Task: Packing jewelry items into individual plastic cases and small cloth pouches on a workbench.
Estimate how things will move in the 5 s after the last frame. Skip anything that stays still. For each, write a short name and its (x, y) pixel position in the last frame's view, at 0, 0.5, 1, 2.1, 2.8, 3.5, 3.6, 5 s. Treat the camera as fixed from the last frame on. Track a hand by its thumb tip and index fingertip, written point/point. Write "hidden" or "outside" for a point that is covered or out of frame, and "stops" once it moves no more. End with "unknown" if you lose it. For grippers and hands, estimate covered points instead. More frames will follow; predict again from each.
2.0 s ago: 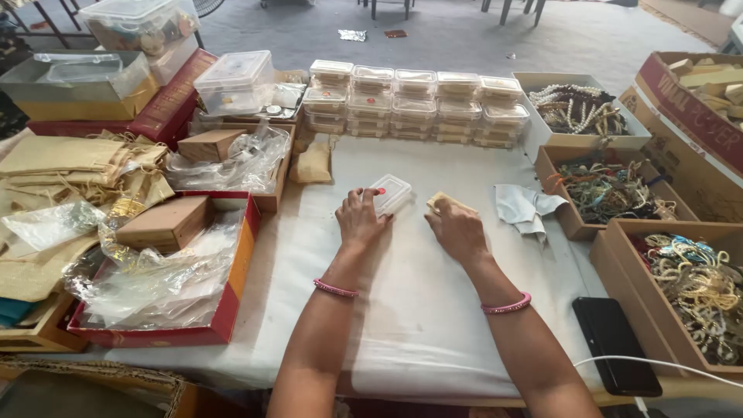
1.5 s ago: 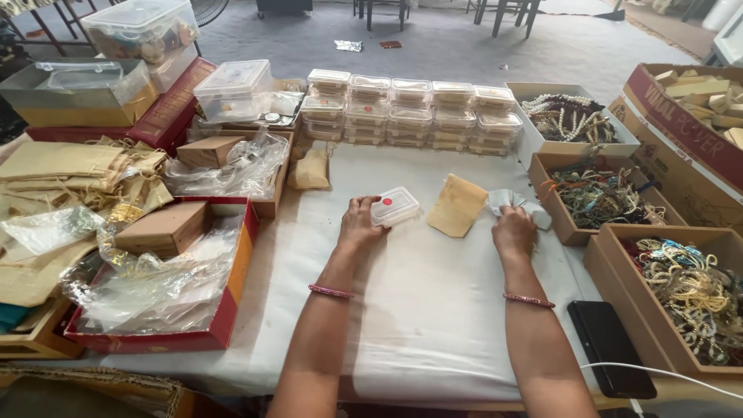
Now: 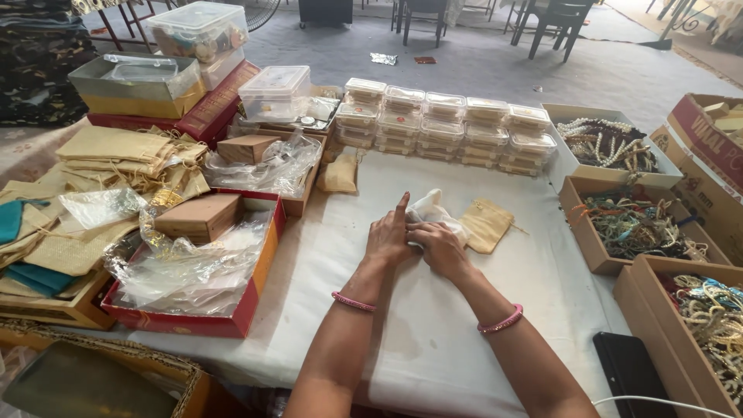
white wiping cloth: (435, 216) (466, 220) (460, 224) (442, 219) (457, 216) (441, 218) (441, 217) (461, 220)
left hand: (422, 253)/(405, 191) (425, 254)/(411, 194) (426, 253)/(412, 194) (421, 249)/(416, 202) (421, 248)/(425, 194) (416, 248)/(417, 192) (416, 247)/(417, 192) (429, 250)/(422, 210)
right hand: (420, 243)/(405, 234) (450, 229)/(444, 220) (432, 227)/(438, 210) (420, 243)/(418, 232) (419, 235)/(419, 223) (413, 243)/(410, 238) (415, 243)/(411, 239) (432, 227)/(436, 214)

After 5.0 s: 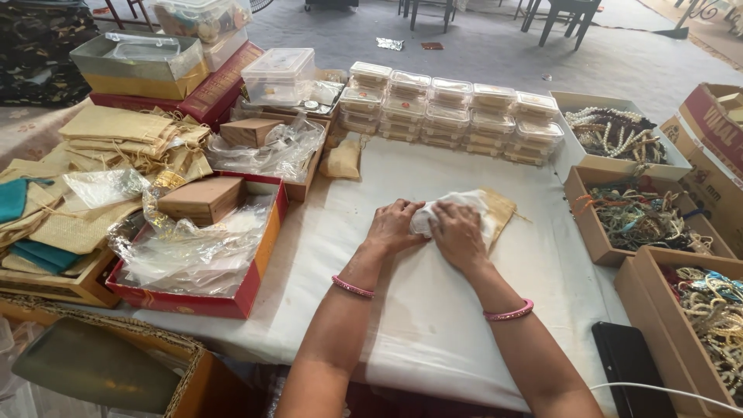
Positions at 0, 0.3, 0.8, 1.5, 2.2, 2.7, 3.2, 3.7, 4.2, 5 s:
small clear plastic case with red sticker: (423, 221) (420, 221) hidden hidden (442, 186) (439, 197) (432, 199) (442, 190) (432, 195) (443, 198)
white wiping cloth: (460, 212) (454, 212) (453, 210) (457, 215) (454, 206) (453, 201) (443, 201) (451, 221) (434, 214) (452, 208)
left hand: (428, 242)/(422, 202) (426, 241)/(419, 195) (417, 236)/(419, 189) (420, 238)/(421, 186) (437, 198)/(436, 193) (429, 200)/(444, 201) (421, 195)/(440, 192) (432, 199)/(442, 189) (424, 197)/(422, 178) (435, 205)/(438, 191)
right hand: (431, 219)/(435, 205) (424, 224)/(422, 210) (409, 234)/(412, 220) (422, 231)/(422, 218) (454, 205)/(455, 186) (449, 205)/(454, 184) (437, 212)/(442, 189) (451, 210)/(460, 191) (439, 218)/(437, 190) (452, 206)/(449, 193)

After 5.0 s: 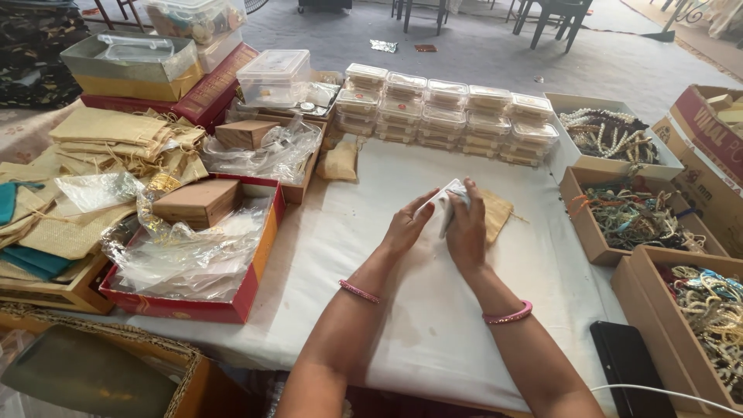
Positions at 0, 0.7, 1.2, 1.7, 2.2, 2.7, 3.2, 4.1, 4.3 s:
small clear plastic case with red sticker: (442, 197) (437, 203) (448, 214) (444, 211) (430, 212) (427, 213) (431, 212) (437, 217) (430, 217)
white wiping cloth: (452, 208) (453, 209) (462, 222) (463, 218) (469, 204) (453, 218) (451, 218) (452, 212) (447, 208)
left hand: (435, 205)/(437, 190) (441, 216)/(438, 194) (442, 221)/(447, 205) (440, 220)/(444, 201) (438, 225)/(429, 198) (431, 231)/(419, 179) (424, 230)/(425, 179) (430, 236)/(438, 184) (422, 233)/(437, 184)
right hand: (451, 206)/(449, 193) (456, 211)/(449, 199) (478, 210)/(475, 199) (474, 211)/(473, 198) (446, 213)/(442, 204) (444, 215)/(446, 205) (437, 221)/(441, 211) (446, 214)/(449, 207) (433, 225)/(432, 206)

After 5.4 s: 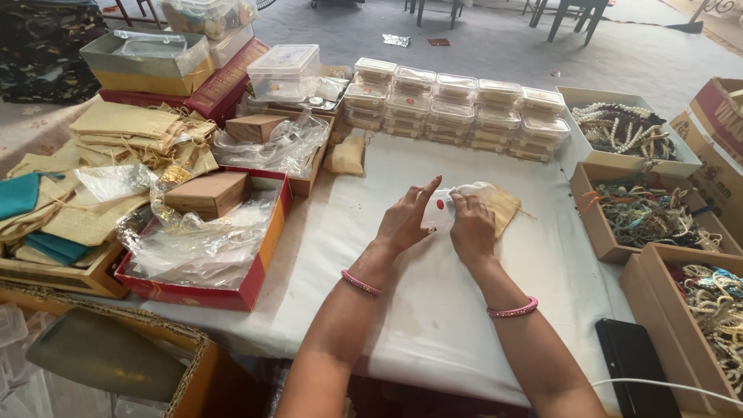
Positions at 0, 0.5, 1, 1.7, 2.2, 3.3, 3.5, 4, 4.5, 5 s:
small clear plastic case with red sticker: (440, 209) (439, 209) (427, 215) (425, 215) (425, 215) (425, 213) (433, 204) (424, 211) (428, 202) (442, 205)
white wiping cloth: (469, 195) (467, 188) (448, 195) (450, 200) (448, 201) (442, 192) (461, 189) (444, 192) (451, 204) (468, 198)
left hand: (433, 231)/(438, 175) (435, 232)/(436, 174) (427, 229)/(430, 172) (431, 230)/(423, 169) (429, 231)/(424, 171) (429, 230)/(420, 170) (427, 230)/(422, 172) (425, 230)/(420, 172) (426, 229)/(412, 170) (437, 230)/(429, 169)
right hand: (461, 212)/(454, 193) (462, 211)/(450, 192) (440, 220)/(422, 203) (438, 221)/(420, 203) (437, 221)/(421, 206) (433, 218)/(421, 202) (454, 208)/(444, 192) (437, 214)/(426, 197) (435, 220)/(430, 201) (459, 211)/(458, 194)

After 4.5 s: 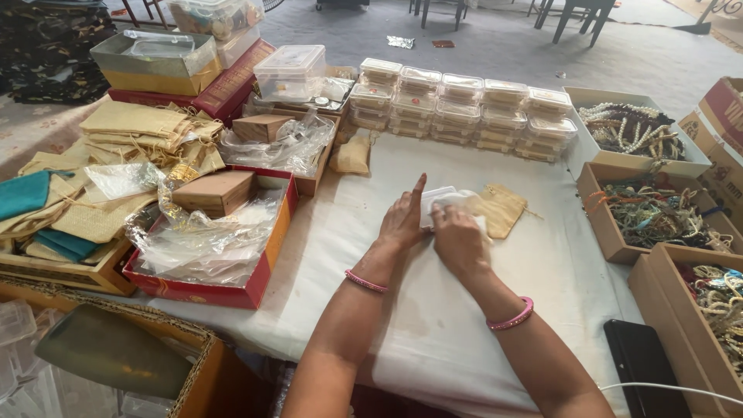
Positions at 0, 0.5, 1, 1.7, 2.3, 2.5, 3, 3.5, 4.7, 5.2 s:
small clear plastic case with red sticker: (437, 206) (452, 209) (444, 211) (439, 215) (433, 210) (433, 212) (441, 206) (444, 215) (427, 197) (439, 205)
white wiping cloth: (460, 208) (477, 202) (458, 209) (462, 194) (452, 198) (446, 200) (470, 196) (477, 191) (472, 186) (485, 186)
left hand: (433, 232)/(421, 172) (445, 234)/(438, 171) (431, 230)/(431, 171) (438, 230)/(442, 172) (431, 230)/(429, 171) (425, 228)/(430, 170) (436, 230)/(432, 171) (438, 233)/(453, 179) (438, 206)/(400, 165) (443, 224)/(419, 171)
right hand: (443, 224)/(438, 204) (468, 215)/(467, 197) (438, 231)/(439, 224) (452, 214)/(441, 192) (446, 225)/(441, 206) (435, 231)/(430, 218) (457, 218)/(456, 202) (454, 208)/(455, 188) (460, 209)/(458, 187) (472, 205)/(468, 187)

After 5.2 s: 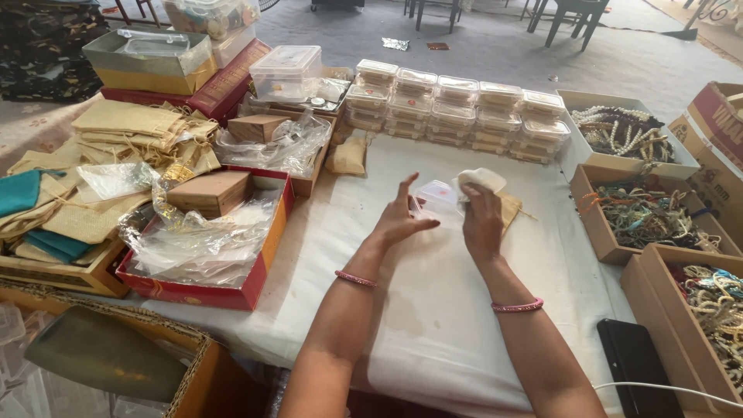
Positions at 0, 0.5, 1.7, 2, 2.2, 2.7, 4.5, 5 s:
small clear plastic case with red sticker: (434, 203) (446, 222) (442, 197) (442, 218) stops
white wiping cloth: (479, 185) (463, 190) (458, 204) (472, 218) (457, 215) (460, 215) (468, 217) (468, 217)
left hand: (438, 223)/(414, 170) (449, 247)/(440, 188) (438, 198)/(424, 173) (450, 224)/(447, 205) outside (466, 383)/(471, 356) unknown
right hand: (467, 204)/(463, 186) (466, 212)/(452, 197) (446, 218)/(437, 208) (438, 227)/(435, 216) (443, 224)/(435, 218) (446, 226)/(438, 220) stops

